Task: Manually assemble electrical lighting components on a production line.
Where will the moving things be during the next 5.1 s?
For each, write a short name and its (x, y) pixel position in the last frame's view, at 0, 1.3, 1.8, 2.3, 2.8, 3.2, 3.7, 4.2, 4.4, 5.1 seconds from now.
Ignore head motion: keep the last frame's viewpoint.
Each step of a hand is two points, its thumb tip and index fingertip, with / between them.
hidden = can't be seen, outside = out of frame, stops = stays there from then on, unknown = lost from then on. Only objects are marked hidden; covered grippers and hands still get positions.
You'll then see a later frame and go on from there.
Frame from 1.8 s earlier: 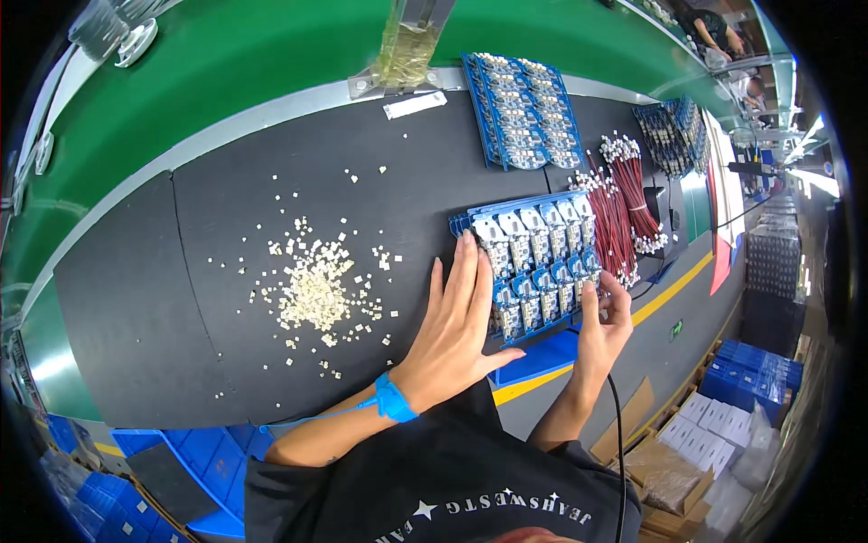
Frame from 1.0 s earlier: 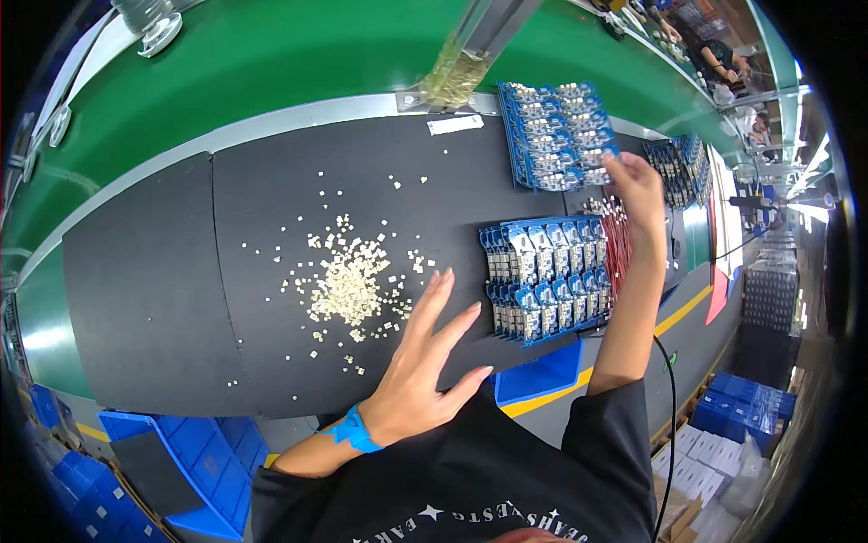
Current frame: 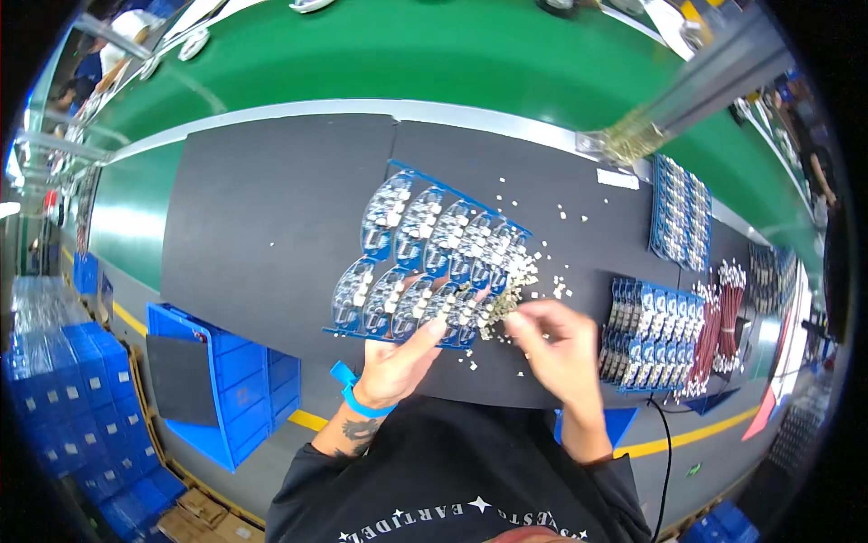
blue circuit board panel: (423, 265) (473, 287) (480, 285) (450, 266) (450, 260) (434, 272) (432, 266) (389, 275) (435, 287) (446, 304)
left hand: (443, 330)/(431, 269) (473, 326)/(474, 301) (467, 317)/(474, 288) (449, 315)/(451, 285) (451, 307)/(455, 271) (465, 333)/(435, 288) (443, 295)/(411, 263) (421, 297)/(405, 281) (443, 313)/(420, 279) (462, 312)/(451, 302)
right hand: (509, 319)/(516, 317) (487, 318)/(490, 318) (485, 314)/(486, 315) (483, 317)/(481, 315) (485, 323)/(487, 317) (480, 329)/(473, 321) (511, 287)/(509, 287) (509, 303)/(511, 310) (511, 289)/(513, 286) (508, 282)/(501, 282)

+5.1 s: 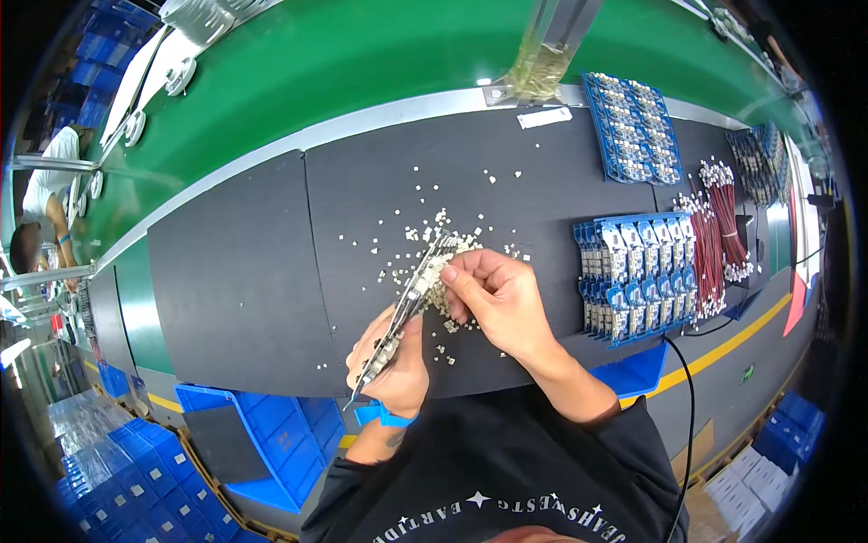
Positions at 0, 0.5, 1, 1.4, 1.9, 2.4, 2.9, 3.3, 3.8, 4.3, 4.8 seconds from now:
blue circuit board panel: (404, 310) (405, 303) (402, 301) (429, 307) (386, 300) (391, 314) (394, 314) (398, 319) (408, 324) stops
left hand: (413, 316)/(398, 311) (411, 310)/(398, 303) (408, 310)/(396, 302) (414, 312)/(405, 299) (381, 329)/(359, 317) (392, 341)/(371, 326) (395, 337)/(376, 324) (405, 333)/(387, 326) (421, 326)/(401, 319) stops
right hand: (445, 274)/(443, 274) (446, 279)/(444, 279) (459, 284)/(456, 281) (464, 278)/(452, 280) (453, 263)/(463, 251) (456, 267)/(464, 251) (456, 271)/(464, 253) (451, 274)/(460, 253) (447, 276)/(452, 255) (457, 273)/(461, 255) (451, 275)/(458, 249)

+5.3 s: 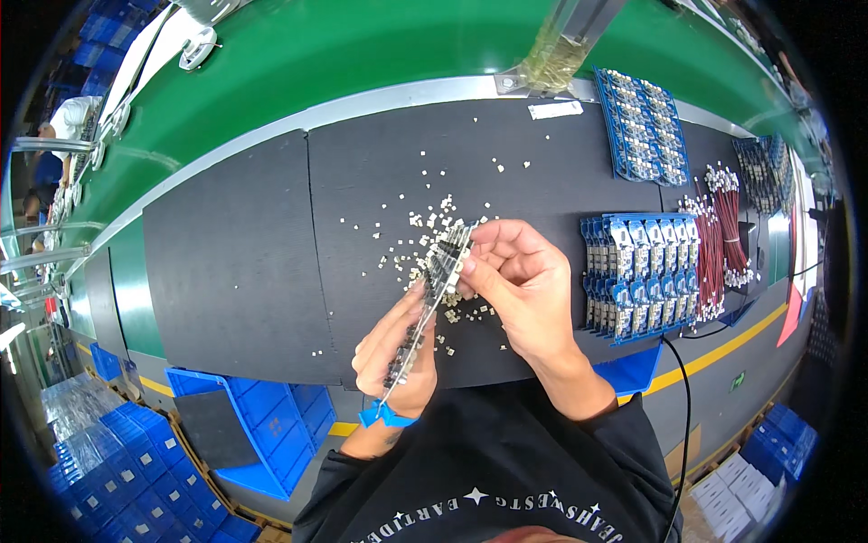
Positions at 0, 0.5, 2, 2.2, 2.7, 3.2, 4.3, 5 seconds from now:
blue circuit board panel: (427, 307) (420, 306) (442, 288) (436, 287) (401, 264) (396, 270) (414, 279) (410, 278)
left hand: (430, 314)/(414, 305) (426, 315)/(410, 303) (444, 318)/(435, 291) (431, 320)/(428, 290) (413, 321)/(391, 278) (419, 339)/(372, 285) (427, 332)/(409, 297) (422, 332)/(402, 294)
right hand: (463, 267)/(469, 237) (466, 267)/(470, 233) (475, 253)/(478, 221) (473, 251)/(478, 223) (481, 260)/(485, 237) (453, 293)/(460, 276) (447, 296)/(453, 277) (443, 299)/(446, 279)

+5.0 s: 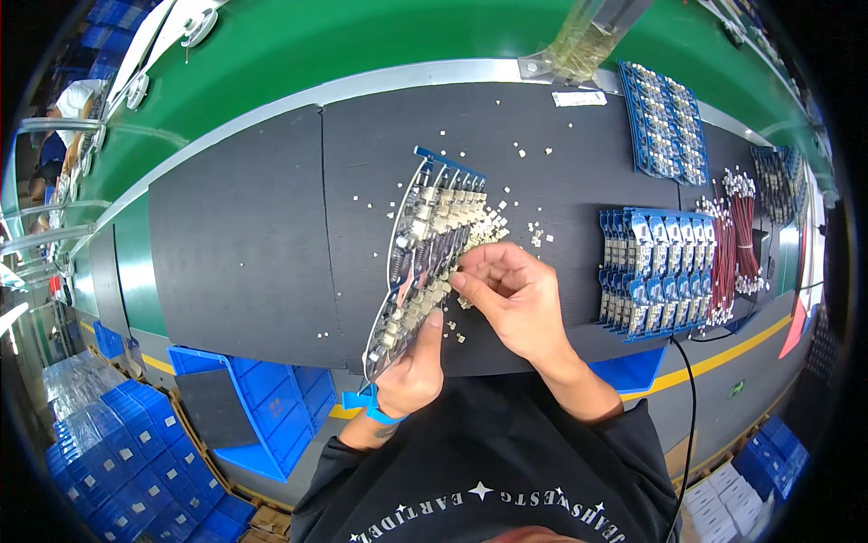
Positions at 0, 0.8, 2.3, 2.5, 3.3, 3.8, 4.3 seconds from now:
blue circuit board panel: (425, 261) (442, 263) (446, 258) (447, 260) (432, 248) (431, 260) (452, 293)
left hand: (434, 317)/(415, 277) (435, 308)/(431, 275) (435, 311)/(430, 266) (438, 313)/(431, 266) (427, 304)/(416, 267) (420, 312)/(414, 270) (394, 324)/(412, 266)
right hand: (457, 284)/(461, 263) (456, 292)/(463, 262) (457, 307)/(462, 265) (452, 323)/(454, 281) (468, 290)/(472, 258) (502, 261)/(484, 195) (580, 248)/(570, 192)

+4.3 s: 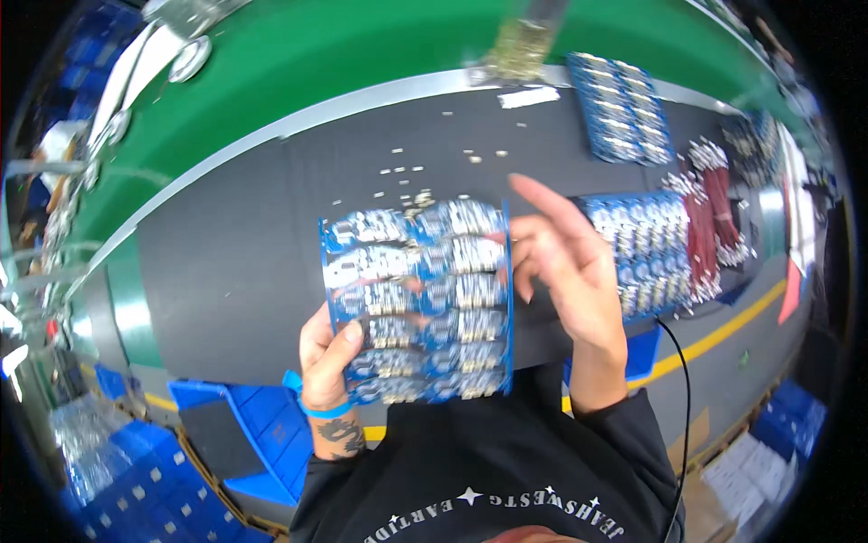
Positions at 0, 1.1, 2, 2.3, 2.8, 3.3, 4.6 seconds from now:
blue circuit board panel: (418, 301) (633, 255) stops
pile of small white plastic pieces: (423, 242) (423, 242) (423, 242) (380, 283) (414, 266) (393, 274) (381, 247)
left hand: (360, 334)/(375, 279) (345, 293)/(300, 257) (255, 298)/(221, 282) (312, 302)/(273, 263) (367, 296)/(329, 243) (361, 332)/(318, 267) (413, 292)/(363, 228)
right hand: (529, 242)/(517, 190) (472, 144)/(519, 110) (480, 121)/(501, 96) (400, 189)/(406, 149) (447, 174)/(460, 130) (489, 231)/(492, 180) (383, 245)/(386, 160)

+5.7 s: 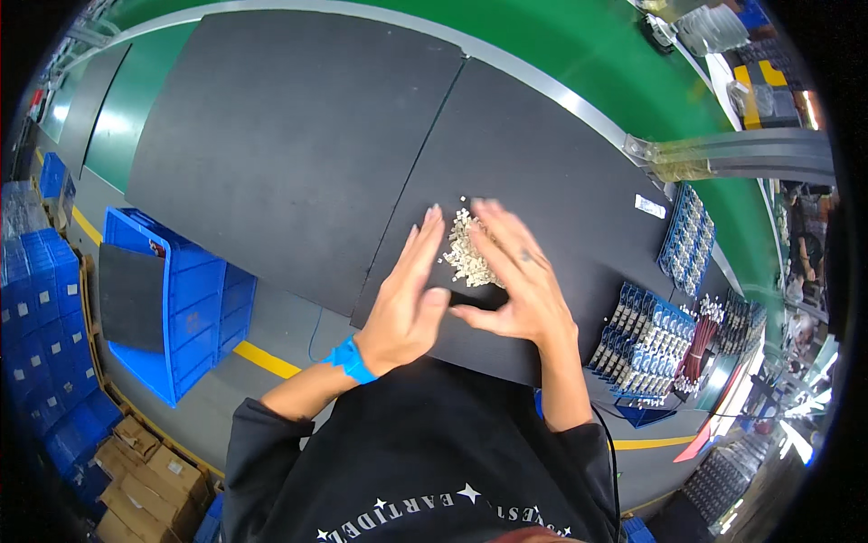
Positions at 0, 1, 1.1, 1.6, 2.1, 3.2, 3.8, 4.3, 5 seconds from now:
pile of small white plastic pieces: (471, 252) (436, 292) (429, 291) (419, 295) (415, 336) hidden (435, 374) hidden hidden
black work mat: (556, 247) (556, 247) (556, 247) (547, 257) (546, 256) (533, 266) (533, 266) (533, 266) (546, 261)
left hand: (448, 288)/(438, 220) (438, 310)/(483, 356) (440, 310)/(482, 352) (438, 323)/(483, 361) (423, 322)/(462, 340) (418, 328)/(442, 354) (437, 321)/(471, 353) (549, 381)/(554, 395) (397, 340)/(375, 243)
right hand: (464, 307)/(479, 223) (415, 323)/(431, 228) (411, 311)/(407, 242) (419, 339)/(407, 309) (433, 378)/(406, 352) (421, 400)/(415, 375) (415, 439)/(417, 417) (463, 477)/(475, 458) (501, 353)/(529, 317)

